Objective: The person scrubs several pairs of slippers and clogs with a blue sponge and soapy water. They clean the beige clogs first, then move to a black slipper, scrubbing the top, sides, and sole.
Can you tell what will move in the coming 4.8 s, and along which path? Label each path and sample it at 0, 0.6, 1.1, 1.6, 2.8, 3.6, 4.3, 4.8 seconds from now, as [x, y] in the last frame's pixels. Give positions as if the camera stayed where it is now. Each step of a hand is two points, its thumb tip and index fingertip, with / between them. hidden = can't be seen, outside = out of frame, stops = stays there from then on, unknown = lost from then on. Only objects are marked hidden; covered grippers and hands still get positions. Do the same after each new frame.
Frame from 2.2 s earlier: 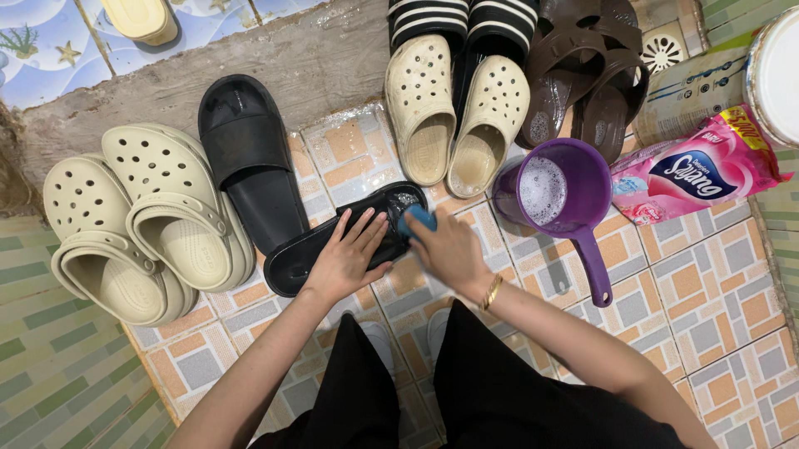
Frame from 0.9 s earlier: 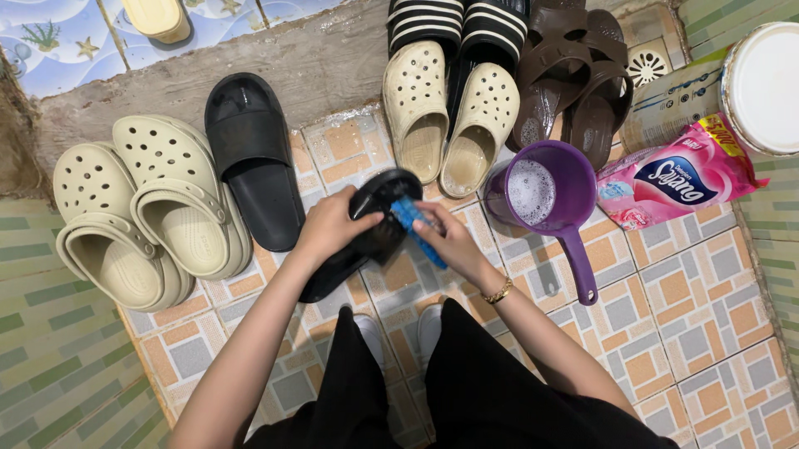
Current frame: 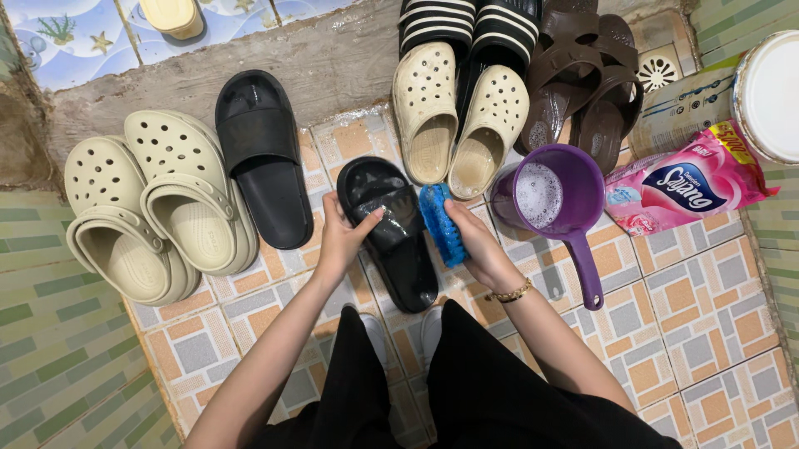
black slide slipper: [388, 233] [381, 221] [377, 227] [374, 211] [376, 206] stops
blue scrub brush: [442, 224] [430, 217] [388, 228] [350, 234] [419, 188] [396, 208] [438, 185] [409, 192]
left hand: [379, 209]/[352, 192] [331, 204]/[325, 191] [328, 222]/[310, 202] [318, 249]/[301, 237] [387, 249]/[355, 193] [386, 250]/[356, 190] [391, 247]/[355, 184] [393, 249]/[355, 188]
right hand: [451, 204]/[432, 204] [432, 201]/[426, 192] [382, 221]/[378, 204] [343, 252]/[343, 209] [410, 208]/[408, 173] [392, 231]/[381, 199] [426, 204]/[430, 168] [399, 213]/[393, 179]

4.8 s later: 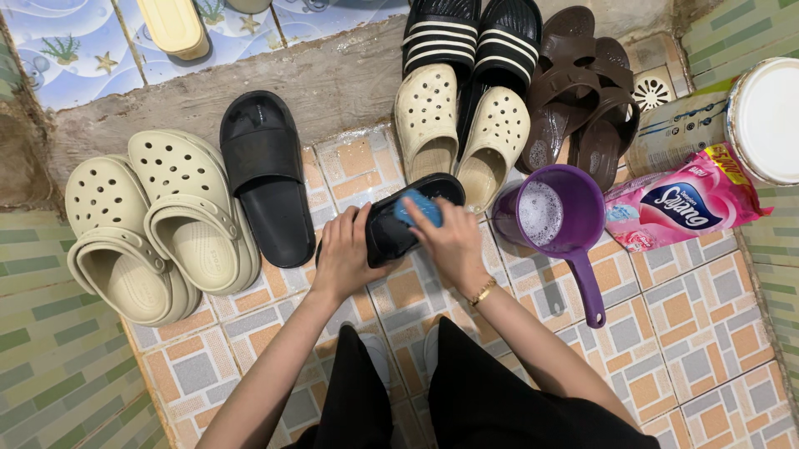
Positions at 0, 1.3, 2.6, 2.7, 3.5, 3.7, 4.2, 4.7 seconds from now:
black slide slipper: [390, 223] [390, 229] [369, 253] [369, 251] [362, 245] [360, 246] [330, 263] [326, 260]
blue scrub brush: [418, 210] [422, 221] [443, 220] [436, 227] [439, 221] [439, 223] [352, 259] [353, 247]
left hand: [401, 266]/[364, 205] [400, 255]/[369, 198] [378, 224]/[370, 218] [378, 224]/[370, 218] [383, 251]/[371, 223] [378, 277]/[355, 235] [335, 270]/[321, 259] [347, 270]/[328, 243]
right hand: [407, 229]/[403, 197] [412, 243]/[408, 209] [434, 239]/[433, 205] [426, 248]/[422, 217] [433, 235]/[450, 193] [434, 236]/[450, 195] [347, 280]/[335, 243] [349, 270]/[338, 236]

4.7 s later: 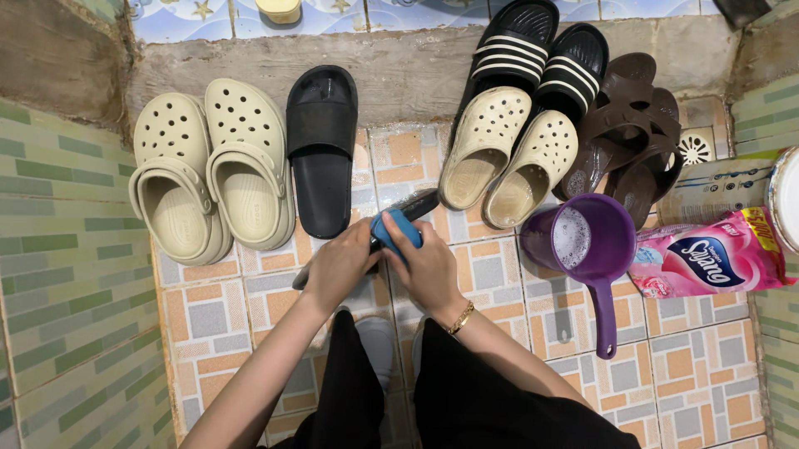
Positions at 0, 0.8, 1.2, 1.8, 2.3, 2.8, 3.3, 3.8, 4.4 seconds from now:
black slide slipper: [366, 238] [370, 235] [369, 232] [374, 231] [374, 230] [378, 227] [430, 212] [441, 217] [438, 212]
blue scrub brush: [396, 231] [441, 210] [449, 207] [442, 210] [443, 211] [451, 207] [499, 197] [510, 208] [497, 209]
left hand: [383, 253]/[371, 222] [382, 249]/[364, 223] [383, 246]/[365, 219] [385, 240]/[371, 222] [386, 241]/[372, 223] [400, 231]/[385, 212] [436, 220]/[436, 186] [449, 216]/[460, 180] [438, 216]/[446, 179]
right hand: [386, 253]/[386, 217] [426, 225]/[434, 191] [437, 217]/[446, 185] [429, 222]/[439, 189] [429, 222]/[437, 189] [440, 215]/[450, 181] [484, 208]/[501, 166] [489, 226]/[508, 173] [472, 227]/[497, 178]

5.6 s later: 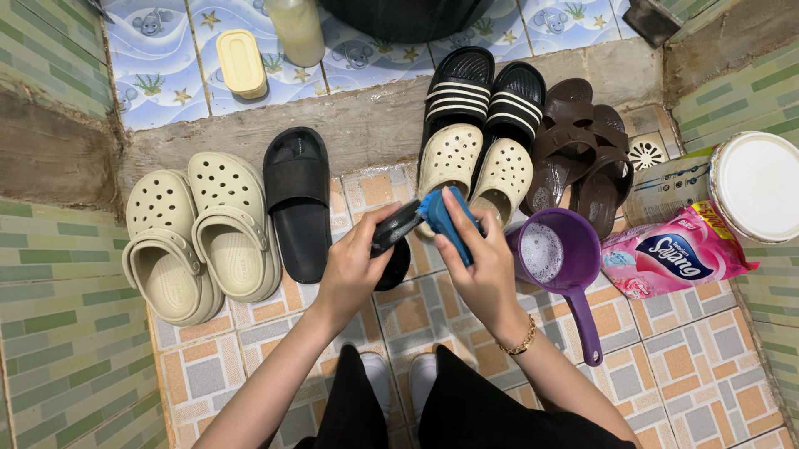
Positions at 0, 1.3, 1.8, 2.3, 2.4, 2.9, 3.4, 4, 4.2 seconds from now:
black slide slipper: [395, 236] [389, 264] [386, 262] [384, 262] [384, 261] [381, 262] [376, 262] [362, 273] [363, 274]
blue scrub brush: [448, 221] [418, 253] [416, 251] [417, 248] [420, 248] [418, 248] [413, 248] [395, 258] [377, 268]
left hand: [393, 243]/[392, 207] [391, 261]/[380, 234] [378, 252]/[373, 233] [374, 253]/[367, 233] [373, 253]/[366, 233] [373, 253]/[364, 232] [365, 254]/[354, 233] [360, 279]/[336, 251] [355, 279]/[337, 257]
right hand: [436, 240]/[446, 194] [410, 275]/[418, 226] [408, 269]/[414, 221] [411, 263]/[416, 218] [414, 256]/[418, 215] [411, 255]/[414, 214] [406, 252]/[409, 212] [390, 272]/[388, 229] [372, 288]/[367, 241]

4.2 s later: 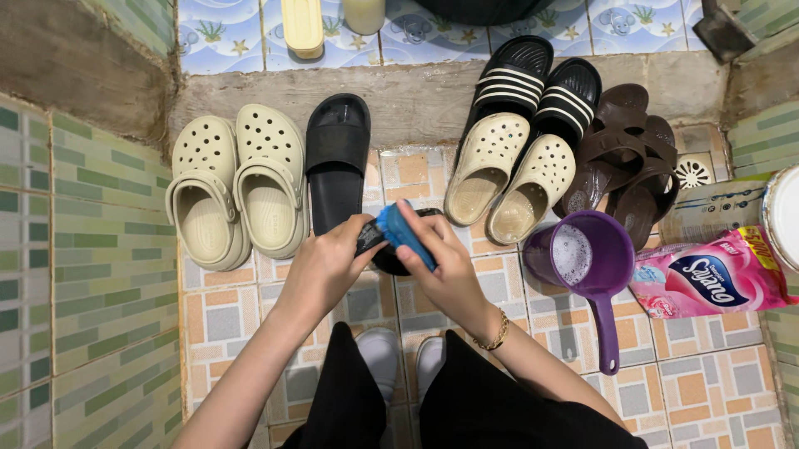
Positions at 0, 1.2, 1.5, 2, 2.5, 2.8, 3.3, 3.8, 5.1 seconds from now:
black slide slipper: [390, 241] [392, 213] [394, 212] [395, 211] [395, 210] [394, 208] [395, 208] [397, 208] [401, 202]
blue scrub brush: [406, 234] [404, 212] [383, 224] [391, 216] [398, 214] [407, 208] [414, 201] [412, 209] [435, 201]
left hand: [381, 244]/[367, 220] [379, 240]/[364, 215] [374, 240]/[358, 217] [374, 241]/[360, 218] [371, 239]/[358, 220] [372, 239]/[356, 220] [373, 239]/[359, 222] [367, 241]/[357, 213] [364, 251]/[358, 206]
right hand: [399, 253]/[400, 207] [394, 228]/[394, 188] [373, 248]/[369, 208] [380, 237]/[376, 198] [387, 234]/[383, 196] [394, 224]/[394, 185] [403, 217]/[404, 181] [399, 227]/[400, 190] [423, 217]/[427, 180]

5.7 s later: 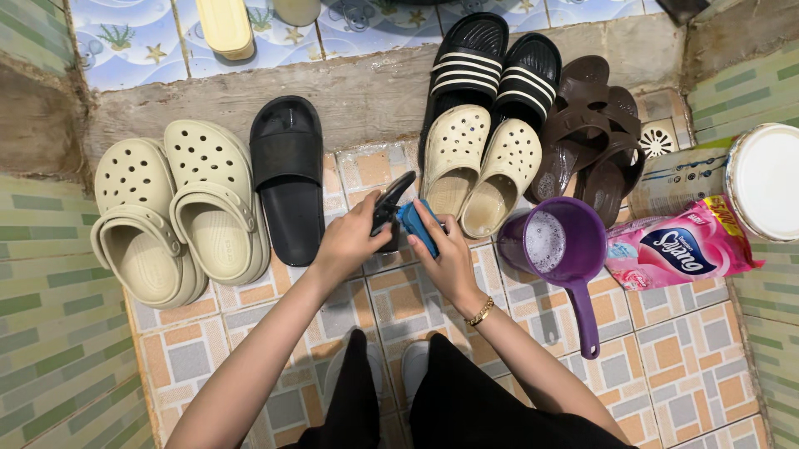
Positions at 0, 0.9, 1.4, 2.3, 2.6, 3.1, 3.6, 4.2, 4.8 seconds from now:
black slide slipper: [388, 215] [370, 241] [371, 238] [381, 254] [385, 246] [383, 252] [412, 261] [393, 264] [397, 272]
blue scrub brush: [421, 226] [401, 217] [412, 216] [411, 231] [431, 222] [419, 231] [472, 214] [415, 243] [419, 245]
left hand: [390, 226]/[375, 190] [369, 253]/[361, 226] [367, 253]/[358, 226] [382, 228]/[381, 203] [381, 227]/[380, 202] [380, 232]/[380, 205] [409, 249]/[414, 227] [429, 293]/[371, 208] [388, 255]/[393, 208]
right hand: [409, 240]/[418, 201] [387, 232]/[392, 195] [398, 229]/[404, 194] [397, 253]/[404, 209] [412, 239]/[427, 192] [403, 253]/[413, 204] [472, 208]/[478, 169] [420, 243]/[415, 208] [411, 256]/[425, 206]

